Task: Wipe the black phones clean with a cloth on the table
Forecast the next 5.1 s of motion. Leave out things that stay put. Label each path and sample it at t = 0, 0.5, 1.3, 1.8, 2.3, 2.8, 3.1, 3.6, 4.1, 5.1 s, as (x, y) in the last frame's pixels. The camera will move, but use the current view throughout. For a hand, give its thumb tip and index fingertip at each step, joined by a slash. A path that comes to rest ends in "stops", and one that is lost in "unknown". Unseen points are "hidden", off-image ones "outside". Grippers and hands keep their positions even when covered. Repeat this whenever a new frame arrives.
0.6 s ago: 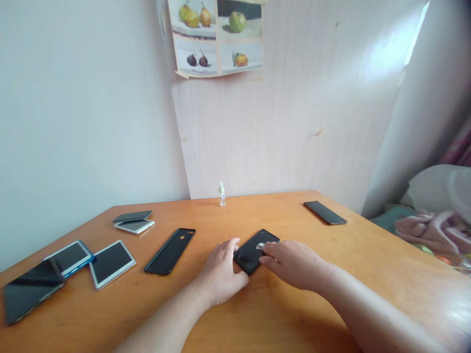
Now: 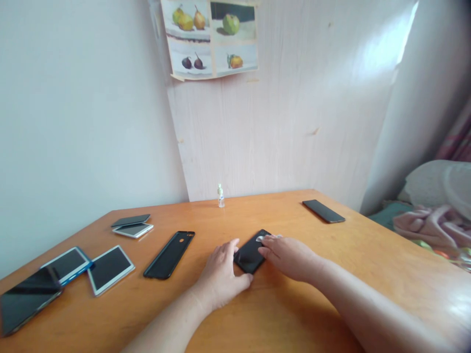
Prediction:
black smartphone: (255, 251) (256, 251) (253, 253) (252, 251) (251, 253) (251, 253) (252, 252) (251, 253) (253, 252) (270, 252)
small white cloth: (265, 240) (254, 246) (259, 236) (262, 233) (258, 234) (250, 242) (251, 243) (260, 242) (265, 237) (253, 253)
left hand: (246, 277)/(239, 242) (246, 276)/(239, 242) (248, 275)/(238, 239) (249, 274)/(233, 233) (248, 274)/(234, 233) (249, 274)/(235, 234) (248, 275)/(235, 236) (249, 275)/(237, 237) (248, 276)/(238, 239) (251, 274)/(242, 241)
right hand: (261, 251)/(259, 250) (253, 260)/(245, 257) (254, 250)/(248, 241) (254, 243)/(251, 236) (252, 246)/(248, 238) (248, 258)/(242, 248) (248, 264)/(242, 248) (252, 261)/(250, 250) (256, 254)/(258, 245) (271, 230)/(271, 241)

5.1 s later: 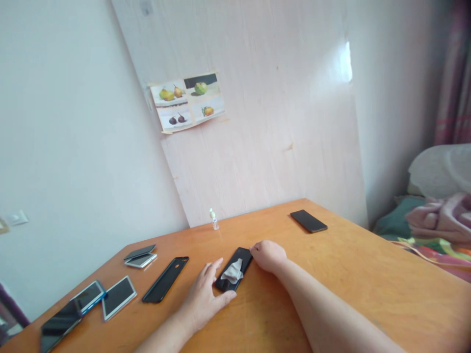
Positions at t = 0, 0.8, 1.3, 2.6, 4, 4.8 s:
black smartphone: (234, 270) (253, 277) (254, 280) (252, 277) (248, 271) (242, 265)
small white cloth: (233, 272) (256, 279) hidden (255, 292) (244, 274) (240, 262)
left hand: (229, 292)/(223, 261) (267, 299)/(258, 269) (270, 277)/(257, 255) (275, 352)/(263, 294) (245, 294)/(247, 273) (244, 268)/(242, 255)
right hand: (253, 247)/(256, 258) (255, 246)/(256, 255) (255, 238)/(257, 248) (258, 230)/(258, 244) (255, 239)/(257, 249) (254, 250)/(252, 250)

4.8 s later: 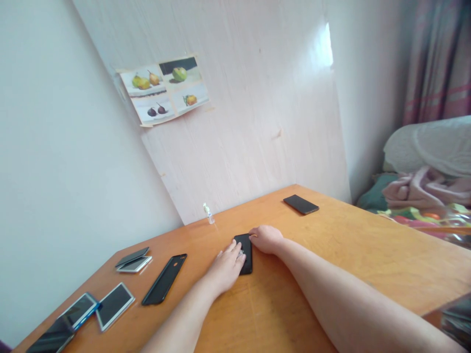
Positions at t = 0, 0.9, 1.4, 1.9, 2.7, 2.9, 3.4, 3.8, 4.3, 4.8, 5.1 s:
black smartphone: (242, 254) (239, 279) (228, 290) (228, 290) (234, 272) (233, 266) (231, 268) (232, 266) stops
small white cloth: (240, 251) (225, 266) (220, 259) (225, 260) (241, 243) (246, 240) (249, 247) (237, 251) (224, 263) (240, 245) (233, 252)
left hand: (244, 256)/(241, 245) (229, 268)/(230, 266) (222, 257)/(220, 250) (229, 261)/(226, 263) (246, 293)/(240, 260) (244, 288)/(230, 251) (238, 293)/(227, 255) (238, 288)/(223, 251) (237, 281)/(223, 246) (240, 285)/(220, 244) (239, 284)/(219, 243)
right hand: (252, 238)/(251, 239) (248, 242)/(254, 247) (225, 256)/(226, 260) (227, 258)/(231, 261) (238, 238)/(243, 237) (243, 236)/(247, 237) (249, 248)/(249, 251) (240, 260)/(236, 259) (229, 276)/(223, 269) (238, 258)/(238, 252) (236, 263)/(233, 258)

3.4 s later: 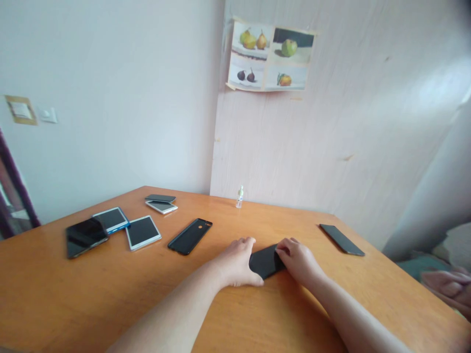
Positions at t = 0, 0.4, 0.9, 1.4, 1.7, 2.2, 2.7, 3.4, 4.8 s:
black smartphone: (268, 262) (269, 260) (272, 257) (269, 260) (270, 259) (272, 258) (273, 257) (266, 252) (270, 251)
small white cloth: (280, 250) (269, 246) (256, 251) (274, 243) (265, 245) (261, 252) (258, 255) (282, 244) (262, 259)
left hand: (263, 288)/(257, 245) (262, 283)/(253, 239) (263, 275)/(254, 234) (265, 281)/(253, 231) (265, 280)/(252, 230) (264, 278)/(255, 235) (263, 276)/(257, 240) (259, 273)/(254, 247) (260, 268)/(254, 243)
right hand: (279, 251)/(277, 253) (271, 257)/(263, 253) (260, 267)/(250, 256) (270, 254)/(265, 247) (268, 258)/(260, 251) (267, 265)/(258, 256) (263, 270)/(254, 259) (277, 255)/(274, 248) (266, 268)/(257, 263)

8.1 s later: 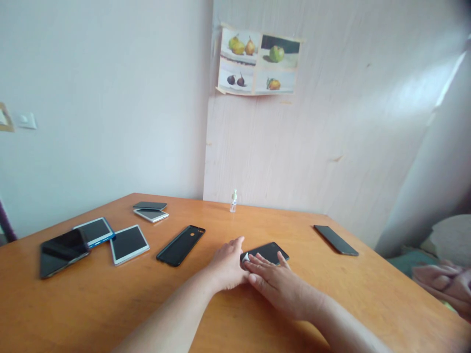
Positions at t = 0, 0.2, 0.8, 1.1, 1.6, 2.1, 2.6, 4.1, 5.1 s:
small white cloth: (248, 258) (277, 247) (282, 252) (263, 265) (261, 268) (265, 260) (268, 253) (274, 241) (276, 240)
right hand: (252, 277)/(243, 263) (270, 261)/(267, 252) (277, 263)/(276, 260) (265, 280)/(258, 275) (265, 281)/(257, 279) unknown

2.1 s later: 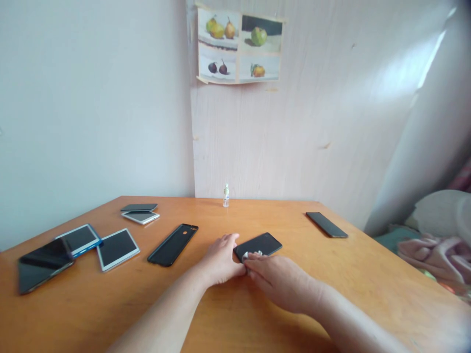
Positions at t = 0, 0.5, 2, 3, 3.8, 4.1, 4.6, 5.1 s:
small white cloth: (258, 251) (261, 244) (267, 232) (269, 230) (248, 246) (271, 240) (274, 245) (268, 250)

